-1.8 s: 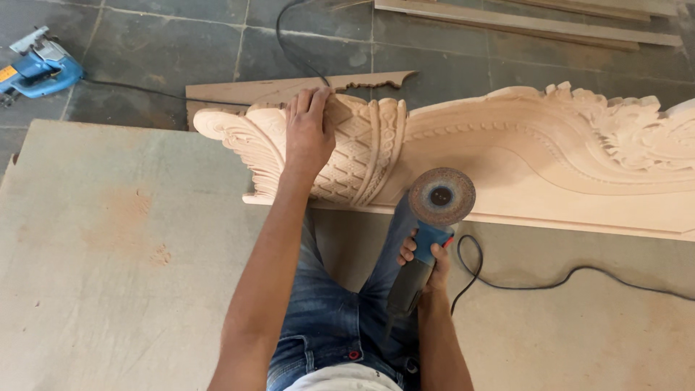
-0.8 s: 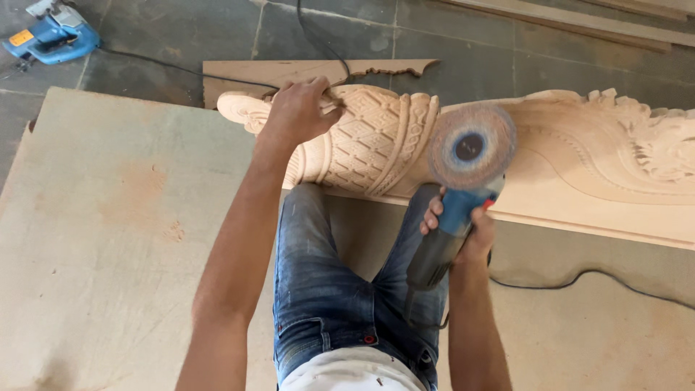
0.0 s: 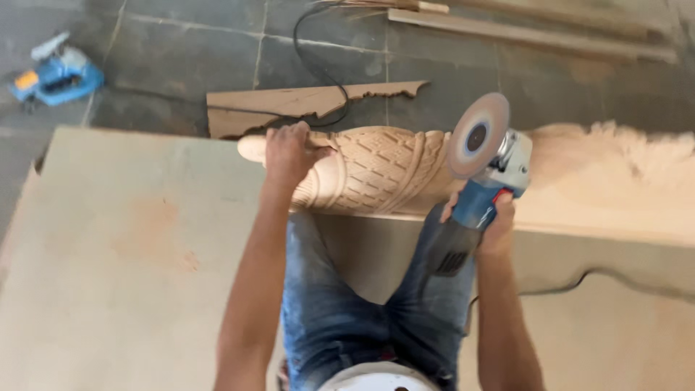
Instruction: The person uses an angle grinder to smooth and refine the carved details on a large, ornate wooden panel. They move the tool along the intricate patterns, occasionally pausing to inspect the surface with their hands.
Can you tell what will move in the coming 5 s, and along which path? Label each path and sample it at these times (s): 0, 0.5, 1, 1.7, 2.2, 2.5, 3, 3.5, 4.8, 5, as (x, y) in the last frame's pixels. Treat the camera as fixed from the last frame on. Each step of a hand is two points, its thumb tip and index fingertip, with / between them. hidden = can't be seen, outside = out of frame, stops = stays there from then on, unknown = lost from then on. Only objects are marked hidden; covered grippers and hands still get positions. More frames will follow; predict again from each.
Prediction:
blue and black angle grinder: (478, 198) (482, 193) (486, 181) (474, 172) (472, 170) (471, 169) (465, 168) (439, 159) (402, 95) (399, 95)
large carved wooden panel: (494, 182) (507, 181) (507, 179) (501, 176) (495, 175) (494, 174) (489, 176) (478, 178) (464, 175) (464, 175)
left hand: (332, 152)/(306, 140) (342, 158)/(318, 147) (342, 156)/(317, 144) (345, 156)/(321, 142) stops
right hand: (516, 196)/(466, 187) (521, 180)/(471, 176) (523, 171)/(474, 167) (466, 169)/(464, 158) (462, 163)/(461, 158) (461, 161)/(460, 159) (451, 161)/(454, 155) (421, 162)/(433, 148) (420, 131)/(425, 88) (416, 131)/(418, 86)

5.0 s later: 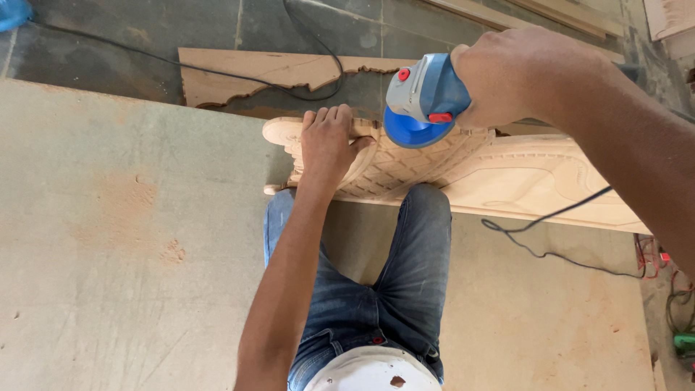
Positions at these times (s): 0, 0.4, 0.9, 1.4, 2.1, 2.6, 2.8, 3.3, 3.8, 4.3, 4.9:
blue and black angle grinder: (460, 87) (458, 91) (459, 93) (506, 81) (469, 92) (463, 95) (485, 106) (526, 116) (524, 126) (505, 124) (543, 154)
large carved wooden panel: (500, 174) (498, 175) (498, 176) (500, 176) (503, 175) (501, 176) (507, 178) (516, 182) (519, 187) (523, 188) (531, 188)
right hand: (476, 129)/(481, 80) (470, 132)/(478, 86) (473, 134)/(479, 92) (511, 132)/(527, 84) (484, 135)/(493, 98) (477, 138)/(482, 95) (485, 146)/(503, 104) (515, 149)/(542, 115) (514, 159)/(535, 123) (495, 157)/(515, 116) (539, 143)/(537, 133)

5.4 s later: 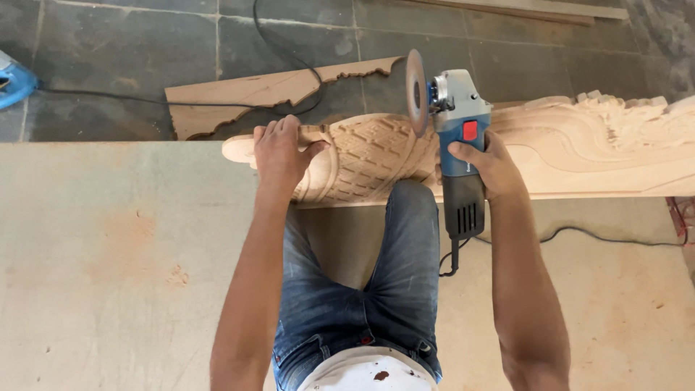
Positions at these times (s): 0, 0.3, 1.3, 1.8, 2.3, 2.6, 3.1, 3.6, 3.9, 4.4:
blue and black angle grinder: (460, 150) (460, 149) (418, 131) (455, 124) (465, 140) (465, 142) (428, 132) (399, 124) (407, 148) (394, 157)
large carved wooden panel: (489, 153) (488, 154) (481, 155) (484, 153) (487, 154) (485, 153) (474, 156) (465, 159) stops
right hand: (452, 147)/(450, 133) (452, 147)/(448, 134) (401, 150)/(418, 116) (455, 105)/(449, 106) (458, 137)/(452, 126) (454, 141)/(452, 129) (413, 143)/(425, 122) (388, 128)/(387, 110) (420, 129)/(393, 133) (399, 143)/(383, 148)

